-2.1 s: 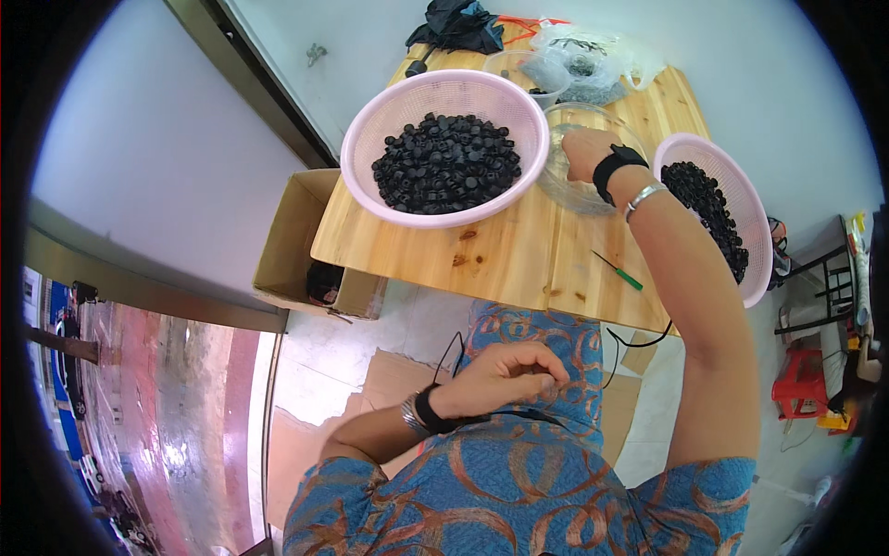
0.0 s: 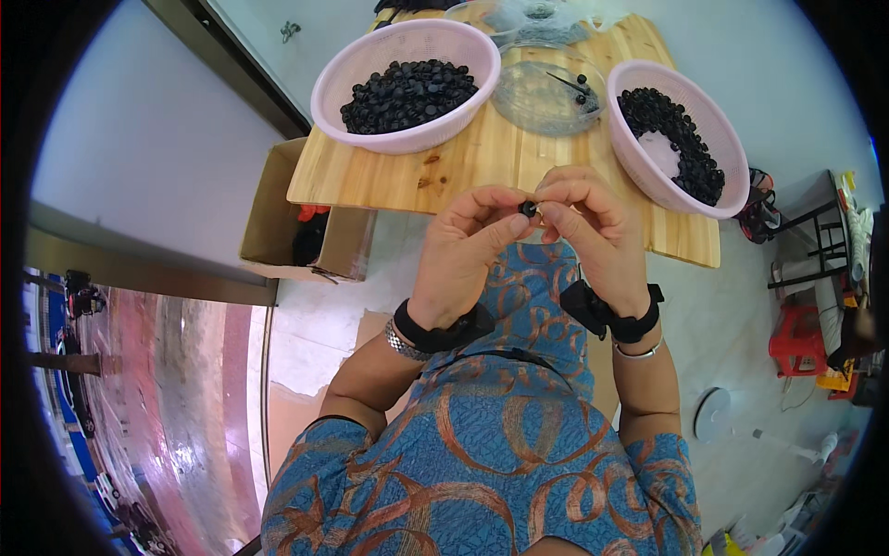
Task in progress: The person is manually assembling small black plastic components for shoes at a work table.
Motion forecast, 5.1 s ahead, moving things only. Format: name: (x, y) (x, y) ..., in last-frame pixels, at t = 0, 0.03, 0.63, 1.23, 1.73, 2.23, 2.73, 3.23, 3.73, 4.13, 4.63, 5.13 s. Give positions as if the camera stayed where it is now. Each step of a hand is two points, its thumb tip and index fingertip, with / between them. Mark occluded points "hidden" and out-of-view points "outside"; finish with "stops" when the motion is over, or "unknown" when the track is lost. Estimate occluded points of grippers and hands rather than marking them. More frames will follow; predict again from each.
small black plastic plunger: (528, 208) (530, 210) (552, 216) (667, 243) (690, 267) (697, 275) (705, 248) (673, 229) (663, 230) (661, 230) (641, 222) (637, 212)
small metal spring: (538, 211) (539, 211) (553, 207) (670, 239) (690, 263) (695, 271) (702, 243) (669, 225) (659, 228) (658, 229) (635, 223) (635, 207)
round black plastic housing: hidden hidden hidden hidden hidden hidden (694, 220) (644, 218) (638, 207) (640, 215) (622, 203) (603, 189)
left hand: (514, 221)/(515, 196) (517, 222)/(517, 196) (532, 216)/(543, 203) (659, 159)/(659, 153) (671, 126)/(677, 123) (667, 148)/(671, 148) (687, 227)/(701, 209) (634, 222)/(644, 204) (632, 221)/(638, 195) (631, 231)/(641, 203) (616, 221)/(628, 193) (594, 196)/(609, 178)
right hand: (552, 212)/(545, 199) (553, 214)/(546, 201) (567, 235)/(573, 202) (664, 256)/(671, 233) (689, 278)/(695, 260) (697, 284)/(702, 267) (707, 261)/(710, 242) (681, 242)/(679, 219) (667, 243)/(665, 218) (668, 241)/(663, 219) (640, 237)/(651, 214) (633, 224)/(647, 204)

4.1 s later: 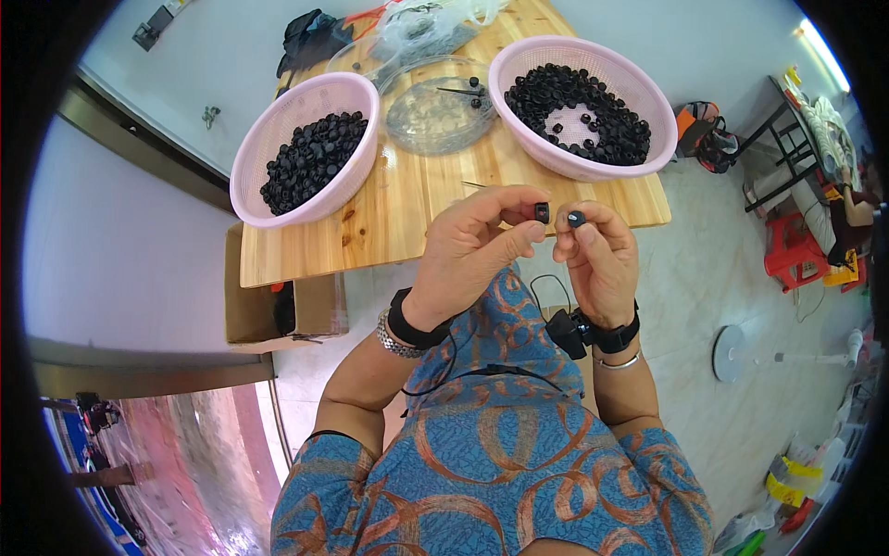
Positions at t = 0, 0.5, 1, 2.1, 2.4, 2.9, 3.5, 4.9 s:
small black plastic plunger: (575, 218) (547, 220) (533, 213) (541, 223) (544, 224) (546, 222) (541, 226) hidden
small metal spring: (571, 218) (540, 222) (530, 208) hidden hidden hidden hidden hidden
round black plastic housing: (542, 213) (520, 207) (498, 199) (518, 215) (521, 217) (521, 214) (530, 221) (537, 249)
left hand: (536, 233)/(541, 199) (518, 229)/(524, 194) (489, 211)/(504, 184) (509, 226)/(519, 194) (512, 231)/(523, 195) (511, 226)/(524, 194) (517, 233)/(526, 198) (525, 259)/(543, 232)
right hand: (586, 226)/(574, 205) (550, 235)/(556, 207) (534, 226)/(542, 200) (544, 236)/(555, 221) (546, 239)/(558, 223) (550, 238)/(561, 224) (550, 241)/(561, 225) (550, 264)/(565, 251)

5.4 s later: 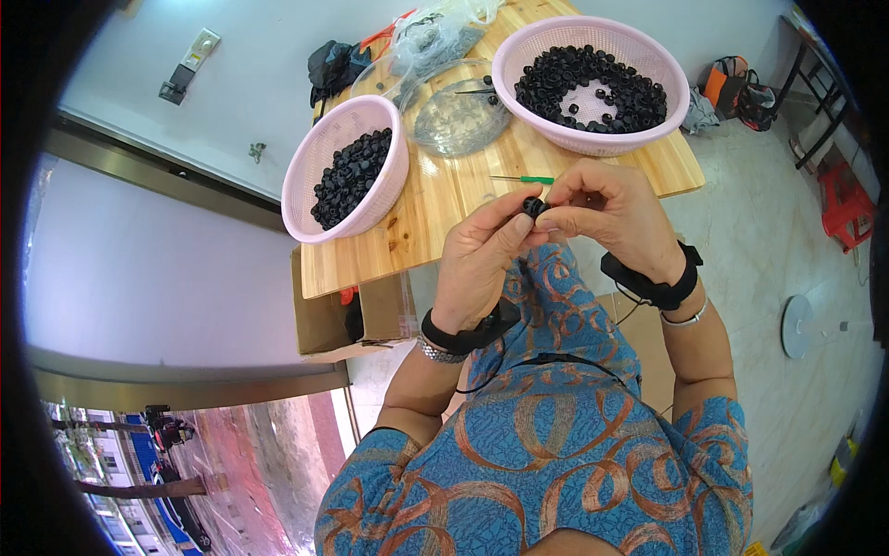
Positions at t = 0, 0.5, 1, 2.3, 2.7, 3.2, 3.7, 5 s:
round black plastic housing: (533, 207) (532, 212) (531, 217) (528, 221) (529, 223) (523, 225) (501, 214) hidden
left hand: (522, 217)/(532, 188) (524, 224)/(530, 192) (528, 232)/(536, 201) (521, 234)/(527, 203) (524, 237)/(532, 209) (518, 235)/(526, 207) (490, 229)/(503, 200) (342, 84)/(346, 78)
right hand: (549, 217)/(553, 206) (548, 220)/(552, 216) (549, 227)/(555, 219) (534, 228)/(527, 213) (534, 232)/(537, 225) (526, 231)/(537, 226) (506, 222)/(512, 216) (525, 225)/(522, 213)

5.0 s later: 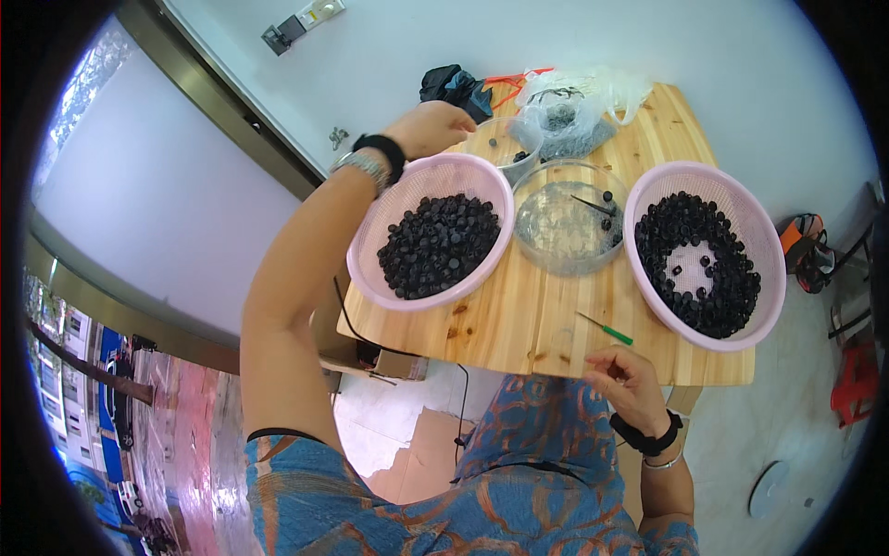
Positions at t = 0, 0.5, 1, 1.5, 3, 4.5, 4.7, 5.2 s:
small black plastic plunger: hidden hidden hidden (550, 182) (514, 338) (515, 348) stops
left hand: (463, 135)/(467, 127) (510, 169)/(514, 165) (518, 155)/(514, 155) (543, 185)/(555, 186) (508, 346)/(521, 329) (507, 356)/(520, 340) stops
right hand: (589, 377)/(590, 362) (589, 386)/(593, 368) (586, 388)/(591, 368) (592, 335)/(598, 306) (560, 232)/(570, 217) (544, 214)/(546, 209) (547, 203)/(550, 204) (547, 197)/(550, 197)

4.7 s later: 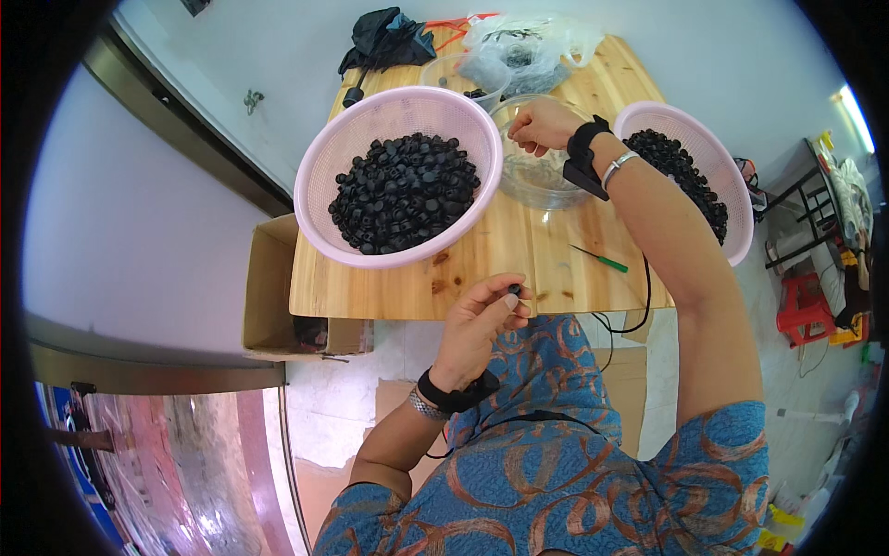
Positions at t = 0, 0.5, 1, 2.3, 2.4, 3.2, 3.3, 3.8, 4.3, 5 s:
small black plastic plunger: (515, 289) (527, 290) (532, 287) (534, 309) (534, 310) (542, 310) (541, 308) (567, 316) (605, 321) (625, 325)
small metal spring: hidden (521, 129) (550, 134) (544, 141) (543, 142) (544, 140) (546, 142) (575, 301) (609, 310) (620, 306)
left hand: (510, 299)/(518, 279) (522, 300)/(531, 278) (529, 296)/(537, 274) unknown
right hand: (516, 139)/(517, 141) (523, 131)/(524, 131) (550, 115)/(549, 114) (554, 146)/(558, 142) (553, 148)/(557, 143) (556, 149)/(558, 144) (556, 145)/(558, 143) (590, 301)/(584, 289) (626, 304)/(617, 295) (644, 321)/(640, 311)

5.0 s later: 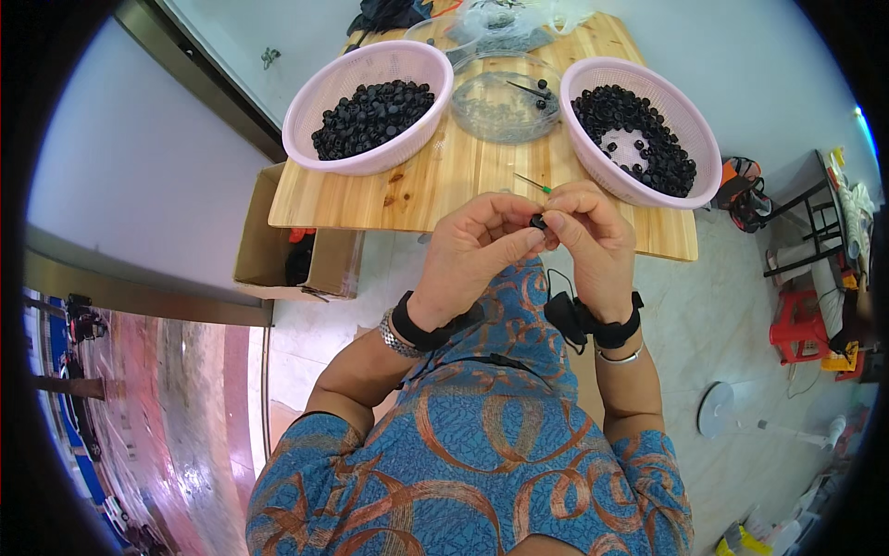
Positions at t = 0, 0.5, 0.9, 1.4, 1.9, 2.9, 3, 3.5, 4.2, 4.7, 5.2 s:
small black plastic plunger: (538, 222) (542, 214) (566, 209) (661, 224) (681, 228) (692, 237) (691, 238) (650, 230) (581, 220) (564, 212) (567, 220)
small metal spring: (535, 206) (545, 206) (568, 203) (661, 220) (682, 223) (691, 235) (690, 235) (648, 227) (578, 215) (558, 207) hidden
round black plastic housing: hidden hidden hidden hidden hidden (627, 208) (622, 210) (583, 222) (548, 204) (531, 199) (539, 209)
left hand: (533, 236)/(536, 211) (528, 222)/(540, 203) (550, 212)/(566, 199) (654, 211)/(658, 207) (603, 142)/(614, 136) (623, 222)/(628, 189) (619, 226)/(623, 193) (581, 240)/(588, 211) (534, 204)/(555, 193) (516, 202)/(538, 186) (525, 213)/(544, 196)
right hand: (556, 217)/(553, 208) (558, 225)/(559, 202) (571, 226)/(583, 204) (648, 232)/(672, 220) (681, 237)/(688, 220) (698, 250)/(698, 228) (697, 250)/(696, 228) (654, 242)/(652, 218) (582, 234)/(591, 213) (565, 229)/(577, 210) (570, 233)/(579, 221)

